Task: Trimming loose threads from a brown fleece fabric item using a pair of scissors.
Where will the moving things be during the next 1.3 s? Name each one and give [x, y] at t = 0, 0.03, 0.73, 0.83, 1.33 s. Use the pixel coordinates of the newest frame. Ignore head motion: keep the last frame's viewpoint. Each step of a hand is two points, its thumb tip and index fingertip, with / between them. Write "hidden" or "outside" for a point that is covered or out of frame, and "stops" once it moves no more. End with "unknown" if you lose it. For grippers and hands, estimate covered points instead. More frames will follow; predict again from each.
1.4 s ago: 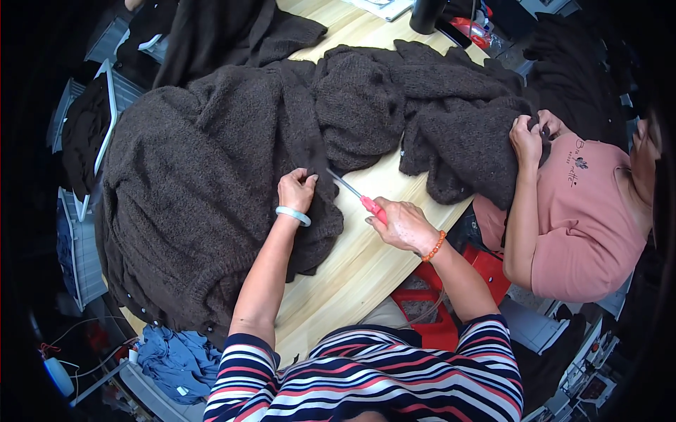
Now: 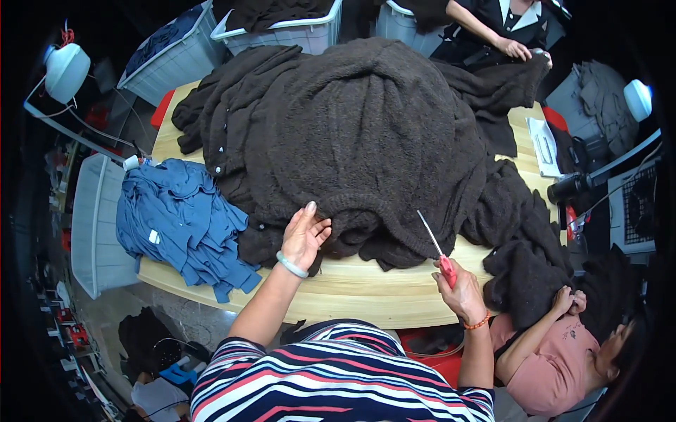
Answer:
red-handled scissors: [440, 254] [439, 253] [448, 240] [449, 243] [414, 196]
brown fleece cardigan: [364, 148] [362, 147] [385, 142] [394, 143] [388, 129]
left hand: [310, 206]/[312, 208] [311, 205]/[312, 206] [394, 222]/[383, 211] [399, 216]/[388, 202] [385, 180]/[391, 139]
right hand: [439, 276]/[442, 267] [437, 275]/[440, 266] [443, 265]/[443, 250] [445, 265]/[446, 252] [418, 219]/[427, 211]

